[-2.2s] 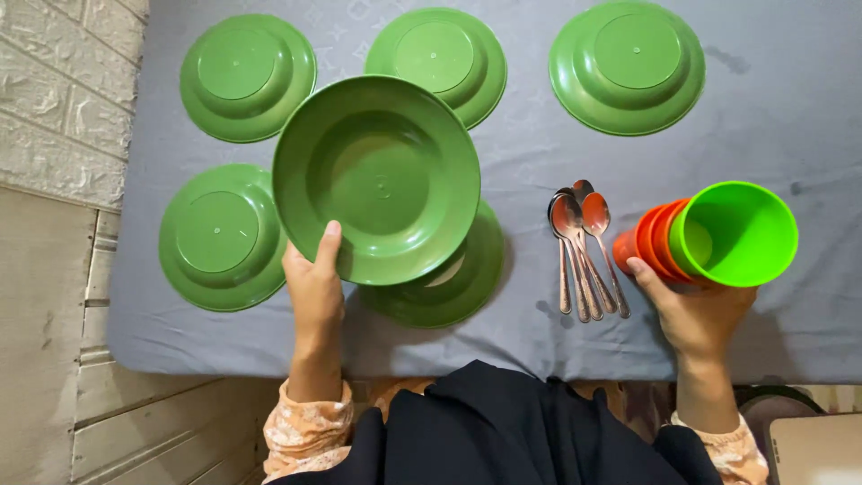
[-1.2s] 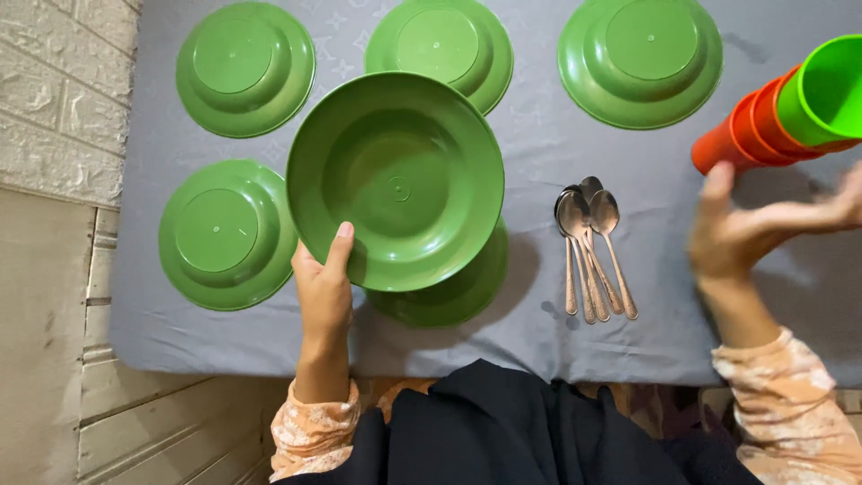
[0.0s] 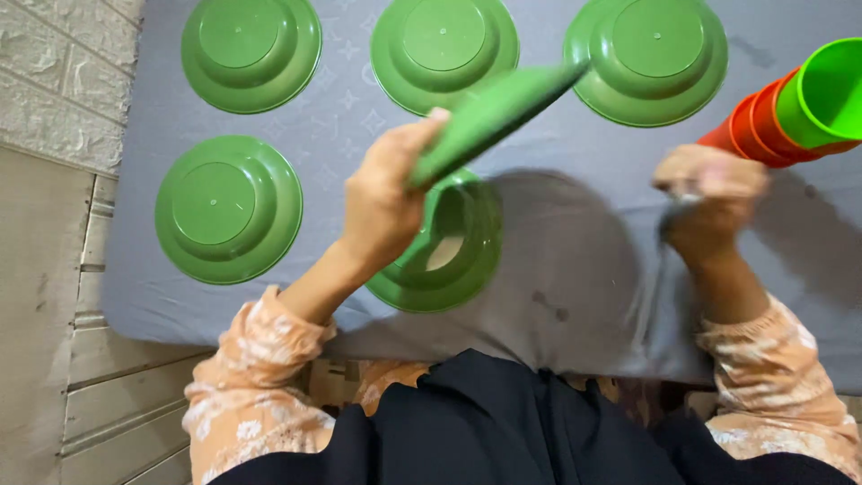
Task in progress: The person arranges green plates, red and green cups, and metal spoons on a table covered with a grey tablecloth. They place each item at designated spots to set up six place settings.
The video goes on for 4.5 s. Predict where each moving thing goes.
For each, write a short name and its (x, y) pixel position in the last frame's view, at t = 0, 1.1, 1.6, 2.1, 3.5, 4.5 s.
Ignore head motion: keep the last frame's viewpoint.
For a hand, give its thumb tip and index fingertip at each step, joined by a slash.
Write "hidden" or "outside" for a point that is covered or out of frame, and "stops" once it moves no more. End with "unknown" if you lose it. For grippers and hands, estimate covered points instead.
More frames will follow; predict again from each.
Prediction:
green plate: (496, 124) (650, 250) stops
green cup: (826, 97) (826, 97) (826, 97) (826, 97) (844, 99) (583, 62)
red cup: (721, 139) (721, 139) (721, 139) (721, 139) (733, 153) (475, 227)
red cup: (748, 131) (748, 131) (748, 131) (748, 131) (764, 136) (508, 169)
red cup: (770, 120) (770, 120) (770, 120) (770, 120) (790, 123) (542, 125)
bunch of metal spoons: (669, 242) (683, 304) (679, 299) (583, 264) (486, 189) (432, 160)
left hand: (415, 173)/(438, 122) (472, 297)/(490, 207) (450, 301)/(461, 209) (568, 290)/(580, 249) (522, 207)/(503, 212) (482, 231)/(479, 149)
right hand: (708, 180)/(694, 197) (626, 208)/(636, 249) (623, 203)/(633, 244) (575, 161)/(570, 214) (748, 132)/(826, 125) (532, 196)/(516, 84)

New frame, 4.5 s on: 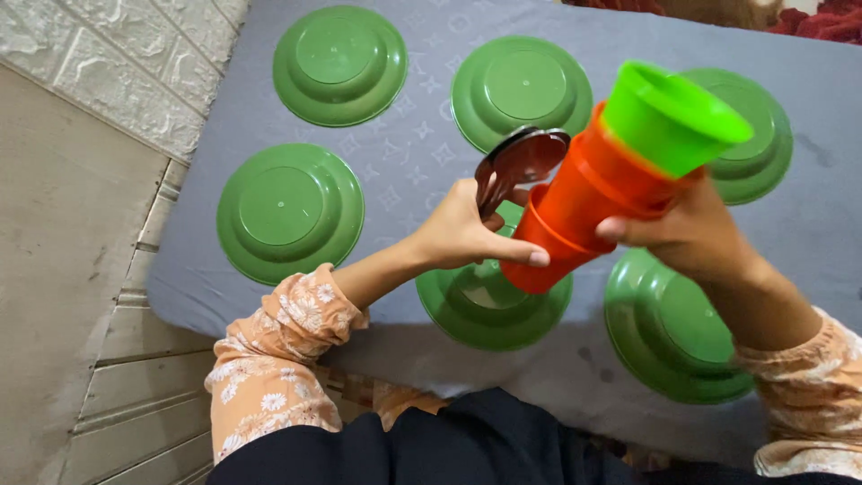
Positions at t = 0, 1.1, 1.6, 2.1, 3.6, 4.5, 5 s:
green cup: (669, 119) (723, 56) (637, 64) (560, 93) (546, 167) (279, 68) (233, 82)
red cup: (543, 249) outside outside stops
red cup: (582, 202) (630, 133) (579, 144) (599, 143) outside stops
red cup: (617, 168) (670, 103) (604, 123) (605, 111) (588, 196) (754, 184) (775, 206)
bunch of metal spoons: (501, 182) hidden outside (513, 56) (506, 122) (204, 56) (169, 76)
left hand: (544, 256)/(548, 180) outside outside (531, 103)/(533, 96) (522, 175)/(520, 168) (253, 75)/(255, 79) (207, 88)/(211, 101)
right hand: (598, 231)/(599, 128) (635, 149)/(662, 88) (574, 155)/(592, 99) (564, 154)/(605, 57) (594, 240)/(642, 102) (709, 203)/(753, 169) (756, 211)/(768, 200)

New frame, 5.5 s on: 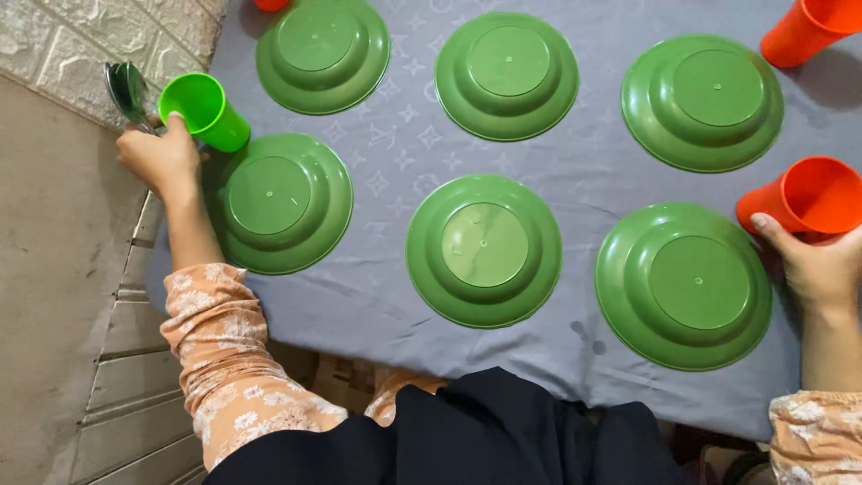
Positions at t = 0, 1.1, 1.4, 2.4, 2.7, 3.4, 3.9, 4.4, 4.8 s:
red cup: (800, 199) (821, 203) stops
bunch of metal spoons: (135, 108) (501, 185) (552, 220) (536, 223) (459, 143) (481, 137) (488, 130) (467, 116) (401, 72)
metal spoon: hidden hidden hidden (605, 211) (645, 148) (622, 83) (617, 89) stops
metal spoon: hidden hidden hidden hidden hidden hidden hidden (483, 108) (521, 34)
left hand: (169, 120)/(160, 123) (501, 203)/(525, 196) (576, 225)/(588, 235) (569, 220)/(584, 222) (476, 121)/(489, 117) (499, 115)/(514, 109) (505, 111)/(525, 107) (484, 88)/(496, 86) (412, 47)/(427, 51)
right hand: (759, 216)/(819, 191) (691, 224)/(725, 181) (600, 202)/(613, 173) (665, 185)/(656, 140) (670, 82)/(684, 71) (602, 38)/(638, 41) outside/(578, 2) (477, 31)/(489, 39) outside

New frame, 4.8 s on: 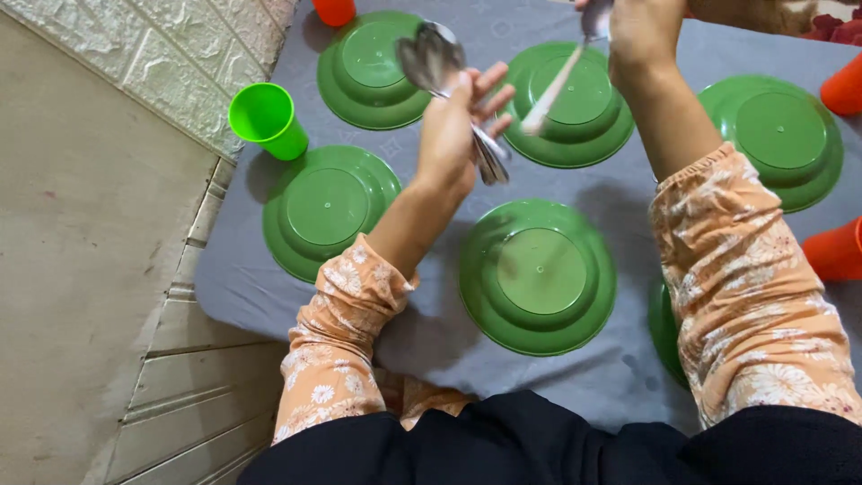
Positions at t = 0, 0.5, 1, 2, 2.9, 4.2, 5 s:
red cup: (835, 251) (835, 251) (835, 251) (835, 251) (835, 251) (835, 251) outside
bunch of metal spoons: (455, 97) (469, 82) (421, 45) (381, 46) (443, 69) (553, 144) (573, 186)
metal spoon: (566, 70) (510, 80) (476, 87) (474, 112) hidden (460, 103) (460, 103)
metal spoon: hidden hidden hidden hidden hidden (627, 117) outside
left hand: (468, 75)/(481, 80) (512, 96)/(500, 91) (441, 57)/(443, 47) (402, 46)/(409, 21) (448, 62)/(468, 56) (563, 151)/(566, 152) (582, 190)/(593, 195)
right hand: outside outside (483, 13)/(484, 26) (479, 73)/(472, 54) (446, 30)/(452, 35) (665, 75)/(675, 76) outside

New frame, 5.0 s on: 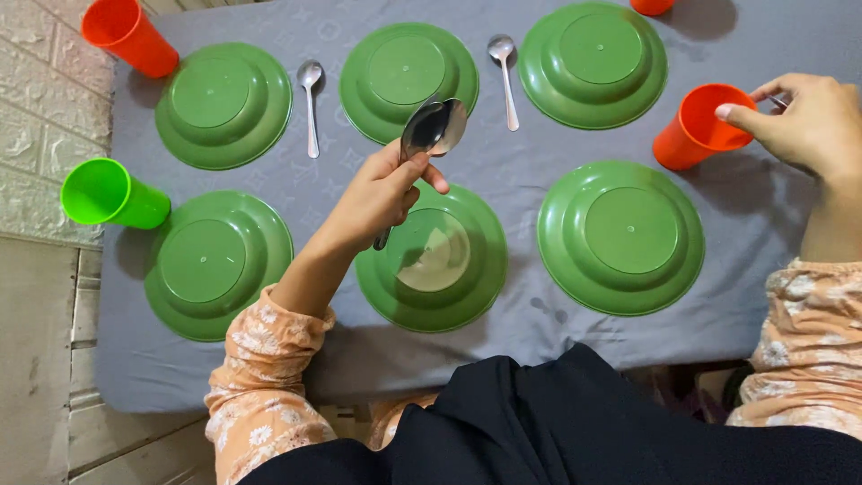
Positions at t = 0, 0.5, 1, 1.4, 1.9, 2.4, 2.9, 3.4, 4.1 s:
red cup: (703, 127) (716, 140) (688, 151) stops
bunch of metal spoons: (418, 155) (422, 156) (413, 164) (412, 166) (415, 169) (436, 190) (485, 243) (320, 193) (320, 243)
metal spoon: (778, 102) (795, 120) (803, 33) (705, 72) (701, 73) (663, 74) stops
metal spoon: hidden hidden hidden hidden hidden hidden (524, 244) (542, 244) (526, 263)
left hand: (425, 156)/(440, 156) (429, 158)/(443, 159) (418, 162)/(432, 160) (416, 166)/(434, 163) (418, 170)/(437, 168) (442, 189)/(458, 188) (497, 247)/(522, 244) (324, 204)/(332, 215) (321, 248)/(307, 227)
right hand: (723, 108)/(752, 103) (756, 127)/(766, 137) outside/(793, 2) (702, 37)/(698, 26) (692, 35)/(697, 38) (688, 91)/(688, 59) (547, 221)/(537, 218) (517, 213)/(557, 228) (492, 231)/(526, 230)

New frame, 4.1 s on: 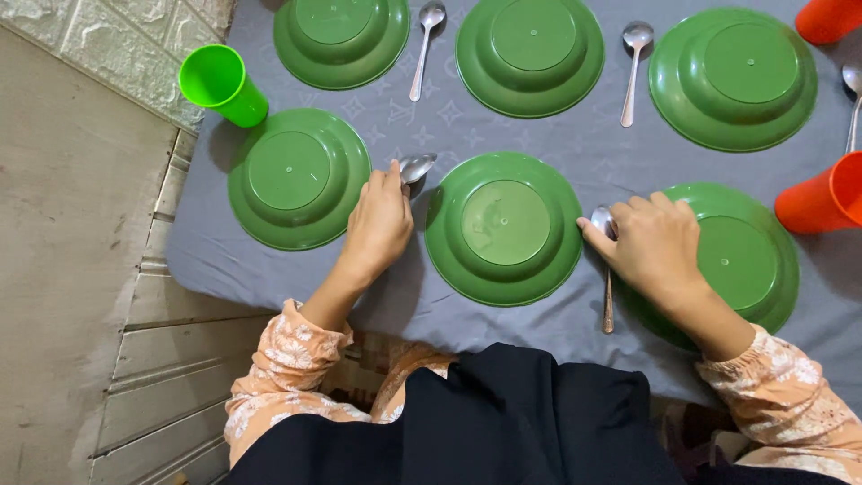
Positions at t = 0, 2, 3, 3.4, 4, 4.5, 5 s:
green cup: (222, 86) (222, 86) (222, 86) (222, 86) (231, 72) (213, 103) (184, 148)
red cup: (823, 197) (823, 197) (844, 187) (850, 189) outside (859, 220) (852, 262)
metal spoon: hidden (361, 89) hidden hidden (206, 47) (212, 91) (189, 134)
left hand: (404, 188)/(394, 162) (354, 106)/(355, 104) unknown
right hand: (583, 223)/(621, 233) outside (811, 201)/outside (843, 195)/outside (831, 206)/outside (843, 226)/outside (826, 280)/(808, 265)

